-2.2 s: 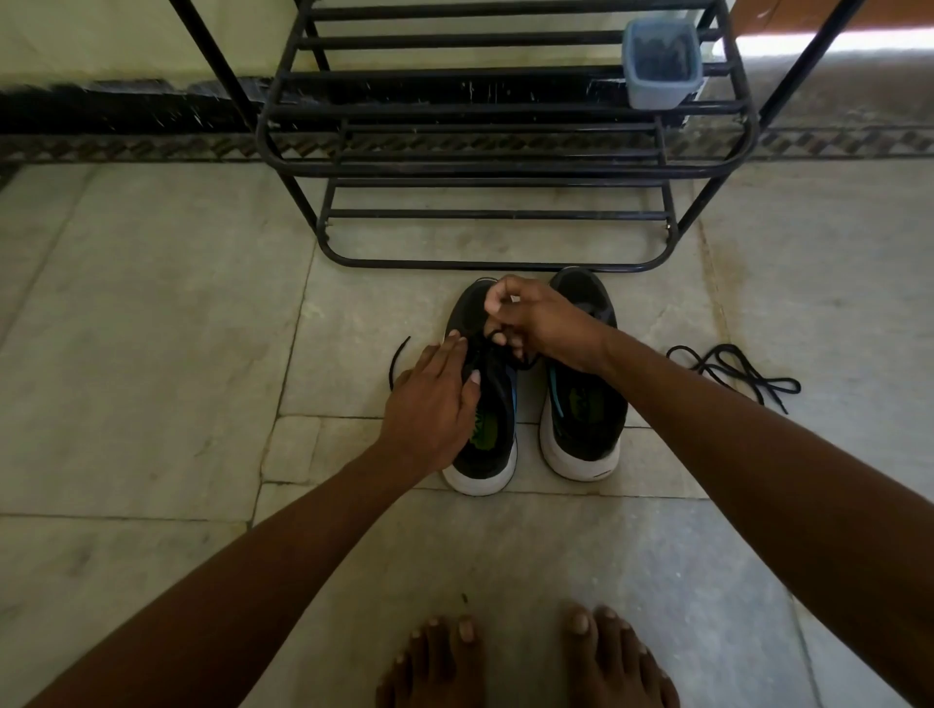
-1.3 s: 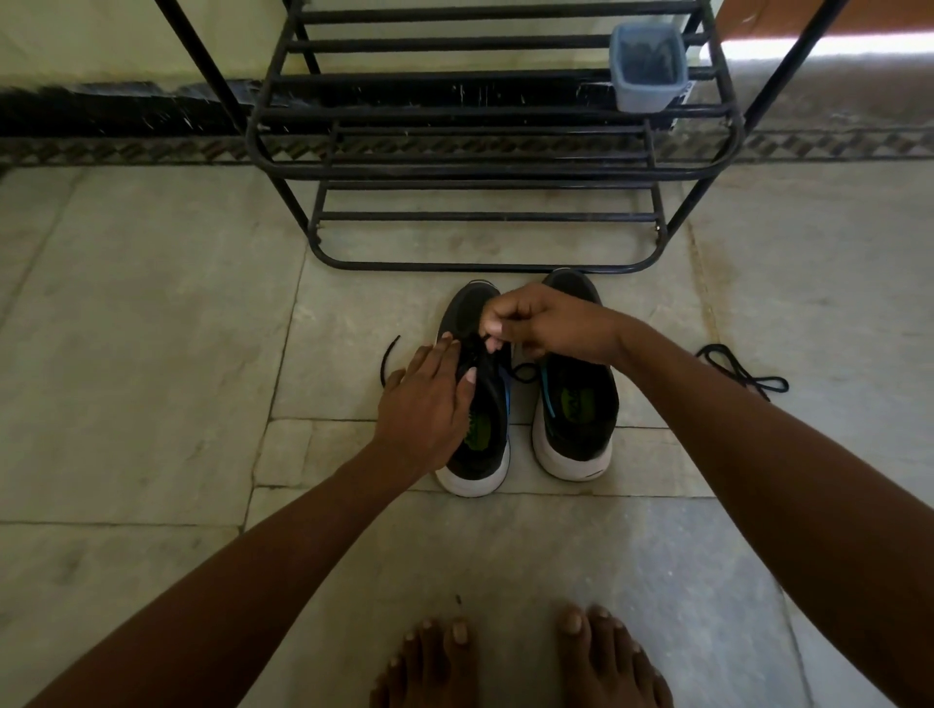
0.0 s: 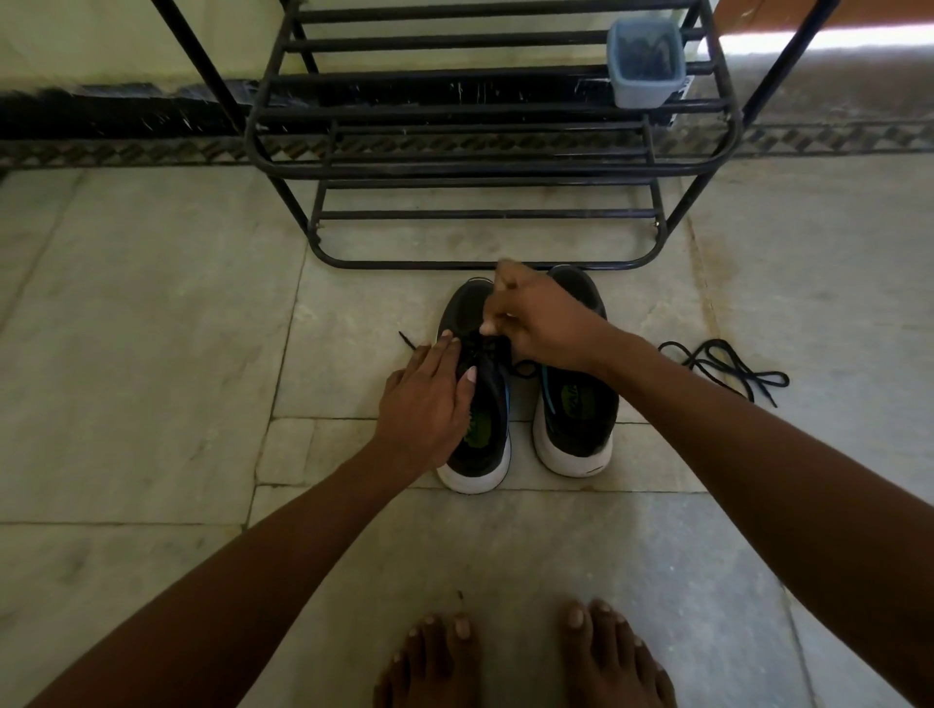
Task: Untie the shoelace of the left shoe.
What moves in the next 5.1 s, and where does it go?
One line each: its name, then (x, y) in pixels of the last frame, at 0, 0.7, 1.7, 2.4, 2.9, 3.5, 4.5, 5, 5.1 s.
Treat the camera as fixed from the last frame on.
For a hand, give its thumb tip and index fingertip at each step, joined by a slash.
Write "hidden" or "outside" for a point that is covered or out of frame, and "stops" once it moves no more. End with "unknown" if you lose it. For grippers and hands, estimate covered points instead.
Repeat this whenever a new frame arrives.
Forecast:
black shoelace: (486, 342) (497, 346) (487, 341) (481, 339) (476, 333) (450, 313) (406, 315) (435, 362) (439, 360)
left hand: (470, 367)/(453, 341) (471, 366)/(455, 341) (472, 339)/(475, 344) (468, 334)/(467, 338) (467, 319)/(467, 321) (456, 303)/(453, 299) (395, 279)/(391, 273) (427, 372)/(424, 388) (431, 350)/(435, 359)
right hand: (487, 325)/(503, 332) (512, 339)/(525, 341) (482, 421)/(490, 351) (488, 413)/(500, 353) (490, 413)/(501, 354) (489, 411)/(503, 351) (493, 410)/(505, 350) (486, 412)/(498, 358) (488, 396)/(489, 375)

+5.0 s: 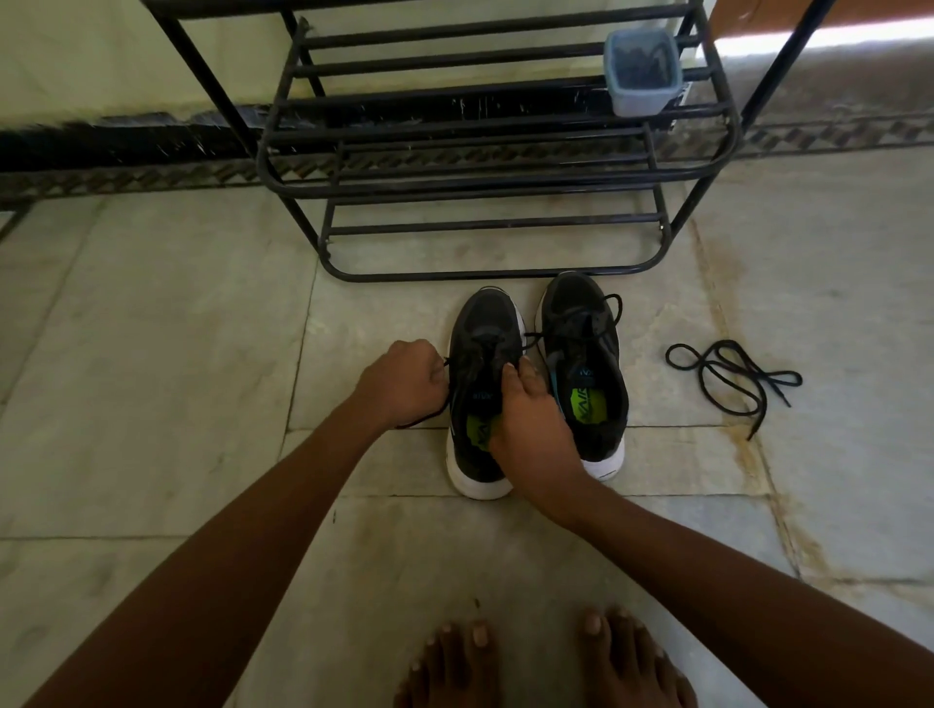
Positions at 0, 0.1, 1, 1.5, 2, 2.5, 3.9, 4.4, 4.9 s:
black shoelace: (445, 371) (449, 369) (475, 342) (470, 333) (457, 312) (443, 348) (421, 331) (482, 337) (491, 328)
left hand: (438, 381)/(435, 397) (441, 359)/(445, 368) (463, 327)/(472, 328) (467, 301)/(471, 309) (449, 276)/(457, 280) (461, 326)/(456, 326) (391, 306)/(403, 310) (486, 386)/(477, 315) (498, 378)/(475, 319)
right hand: (496, 418)/(507, 365) (498, 403)/(499, 383) (498, 398)/(508, 387) (493, 402)/(520, 358) (495, 401)/(522, 348) (501, 389)/(524, 339) (485, 374)/(498, 360) (509, 342)/(489, 335) (513, 330)/(501, 331)

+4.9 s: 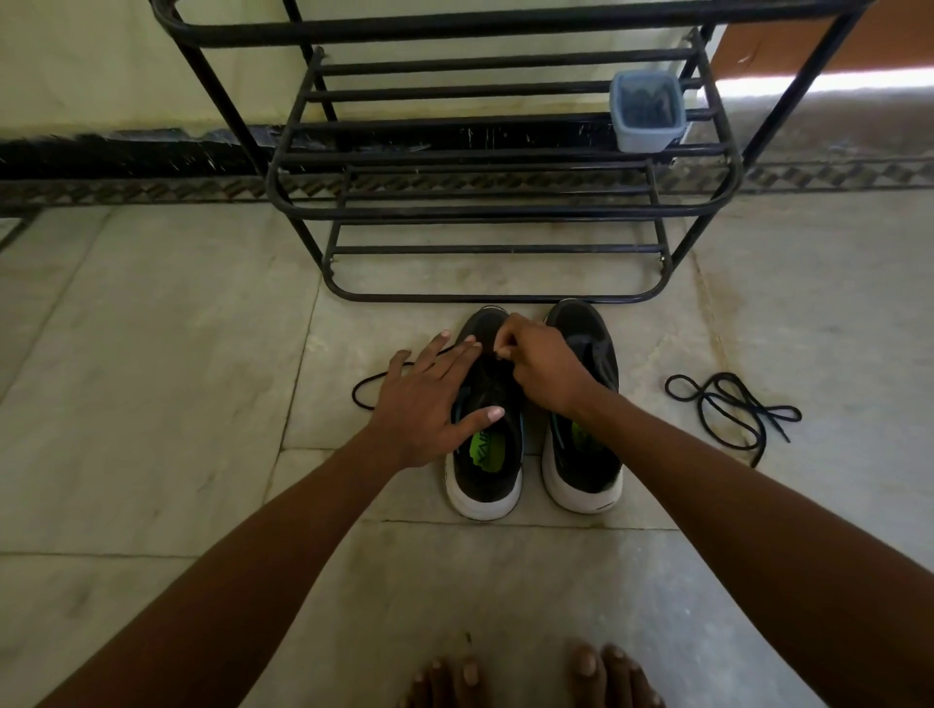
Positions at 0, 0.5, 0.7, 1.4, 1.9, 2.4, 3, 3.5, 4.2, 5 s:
black shoelace: (492, 353) (516, 305) (531, 307) (512, 305) (506, 319) (509, 315) (526, 294) (517, 319) (527, 340) (519, 337)
right hand: (514, 355)/(502, 357) (530, 278)/(521, 287) (532, 267)/(524, 275) (522, 282)/(517, 298) (507, 318)/(511, 313) (503, 299)/(516, 308) (534, 256)/(527, 286) (519, 312)/(531, 326) (521, 341)/(534, 342) (512, 344)/(524, 356)

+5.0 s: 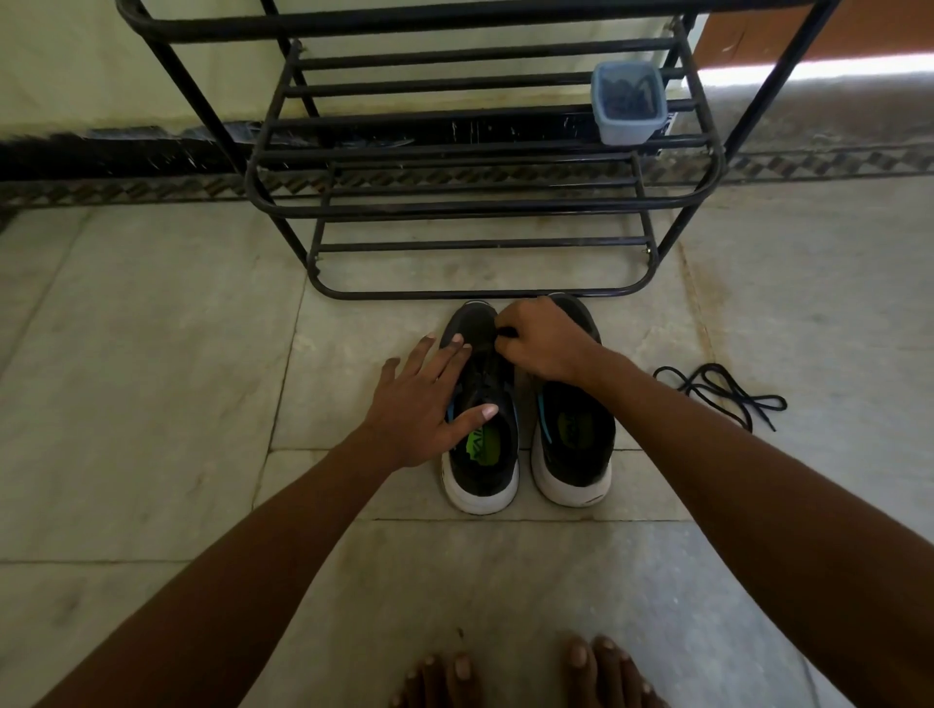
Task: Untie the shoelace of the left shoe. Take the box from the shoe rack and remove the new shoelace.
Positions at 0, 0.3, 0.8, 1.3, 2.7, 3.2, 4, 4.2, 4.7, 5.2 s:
black shoelace: (504, 333) (516, 333) (520, 313) (644, 339) (730, 404) stops
small white plastic box: (629, 111) (629, 111) (629, 111) (629, 111) (629, 111) (629, 111) (629, 112) (621, 112) (567, 235) (443, 358)
translucent blue lid: (629, 93) (629, 93) (629, 93) (629, 93) (629, 93) (629, 93) (630, 96) (623, 97) (571, 225) (448, 353)
left hand: (490, 403)/(463, 345) (491, 403)/(464, 344) (491, 403)/(463, 345) (487, 371)/(473, 339) (494, 396)/(486, 376) (478, 391)/(494, 349) (618, 135)/(617, 82) (606, 111)/(604, 89) (522, 233)/(540, 203) (418, 325)/(467, 330)
right hand: (499, 340)/(511, 351) (510, 337)/(521, 356) (512, 311)/(536, 328) (638, 320)/(653, 327) (608, 414)/(605, 378) (602, 409)/(603, 374) (687, 93)/(683, 123) (661, 87)/(667, 103) (617, 249)/(614, 222) (460, 351)/(475, 319)

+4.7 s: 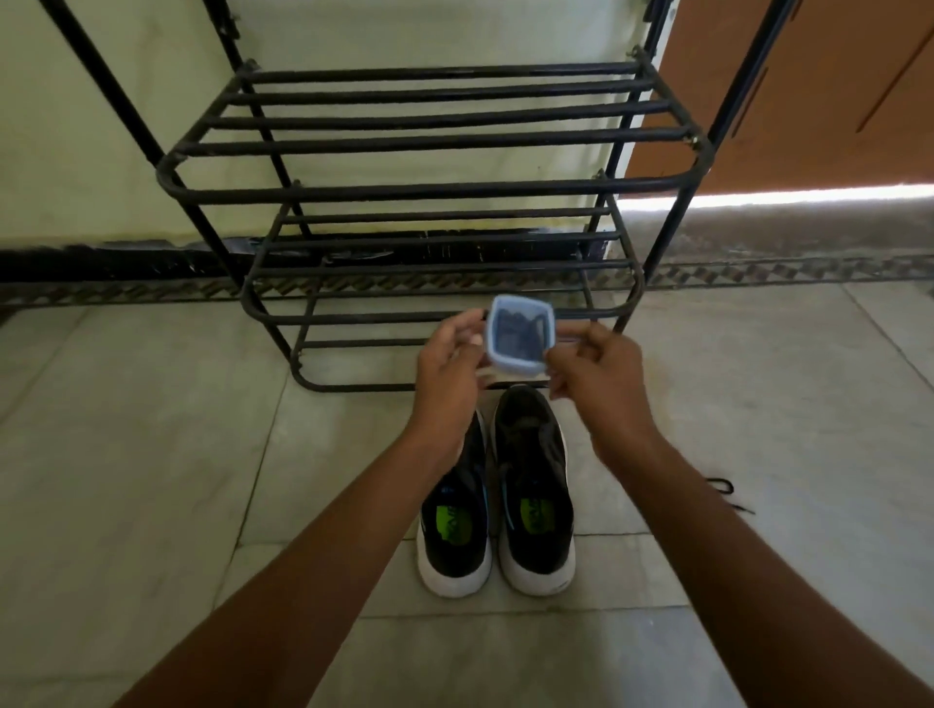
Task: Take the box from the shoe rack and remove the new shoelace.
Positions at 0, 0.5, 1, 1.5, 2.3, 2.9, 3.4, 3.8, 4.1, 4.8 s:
small white plastic box: (518, 340) (410, 450) (422, 480) (411, 486) (377, 502) (351, 509) (342, 496) (307, 487) (268, 480) (307, 519)
translucent blue lid: (521, 331) (410, 448) (421, 482) (410, 489) (371, 512) (336, 520) (323, 511) (293, 527) (309, 560) (308, 619)
black shoelace: hidden hidden hidden hidden hidden hidden hidden (308, 481) (262, 476) (307, 515)
left hand: (477, 342)/(491, 318) (386, 422)/(431, 424) (395, 449)/(420, 456) (392, 452)/(406, 461) (353, 478)/(382, 467) (322, 486)/(354, 470) (308, 481)/(343, 463) (279, 486)/(303, 472) (229, 496)/(252, 467) (271, 515)/(302, 500)
right hand: (555, 354)/(552, 333) (423, 445)/(437, 415) (434, 481)/(449, 460) (420, 470)/(415, 419) (378, 491)/(380, 462) (343, 496)/(349, 469) (332, 483)/(337, 454) (321, 502)/(334, 475) (349, 553)/(339, 543) (313, 535)/(311, 495)

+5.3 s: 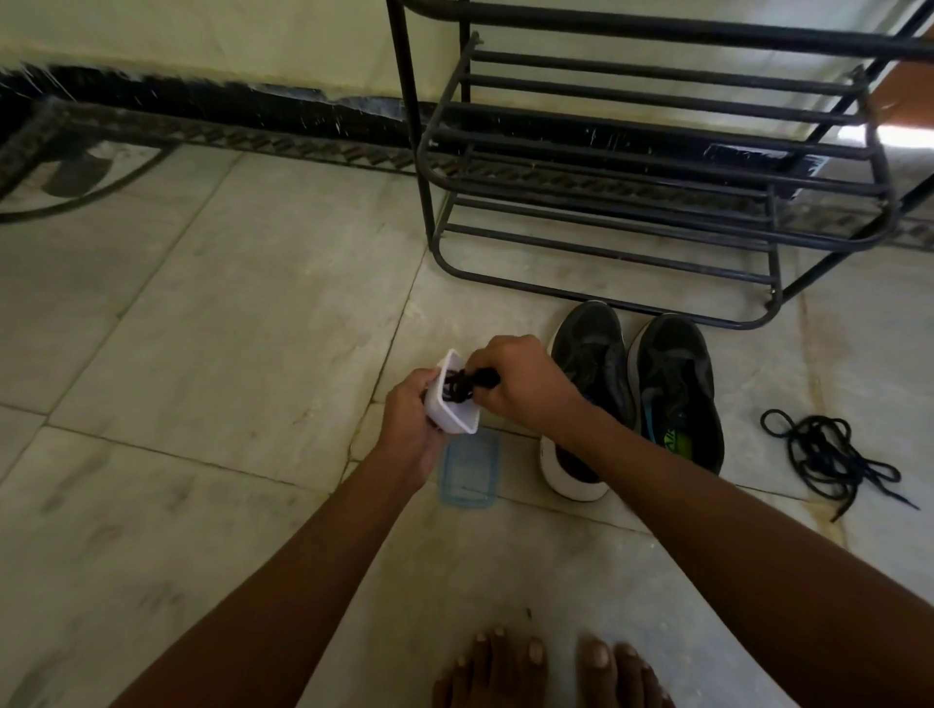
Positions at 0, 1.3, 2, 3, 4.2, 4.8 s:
small white plastic box: (451, 397) (396, 404) (408, 410) (439, 417) (462, 393) (467, 391)
translucent blue lid: (470, 470) (470, 470) (479, 454) (517, 472) (502, 347) (488, 375)
black shoelace: (467, 382) (486, 356) stops
left hand: (433, 378)/(456, 378) (381, 390)/(394, 393) (397, 393)/(411, 398) (425, 398)/(449, 404) (445, 377)/(468, 373) (454, 353)/(479, 360)
right hand: (475, 389)/(470, 379) (470, 479)/(457, 411) (464, 438)/(488, 414) (504, 455)/(491, 384) (504, 347)/(504, 348) (504, 412)/(490, 387)

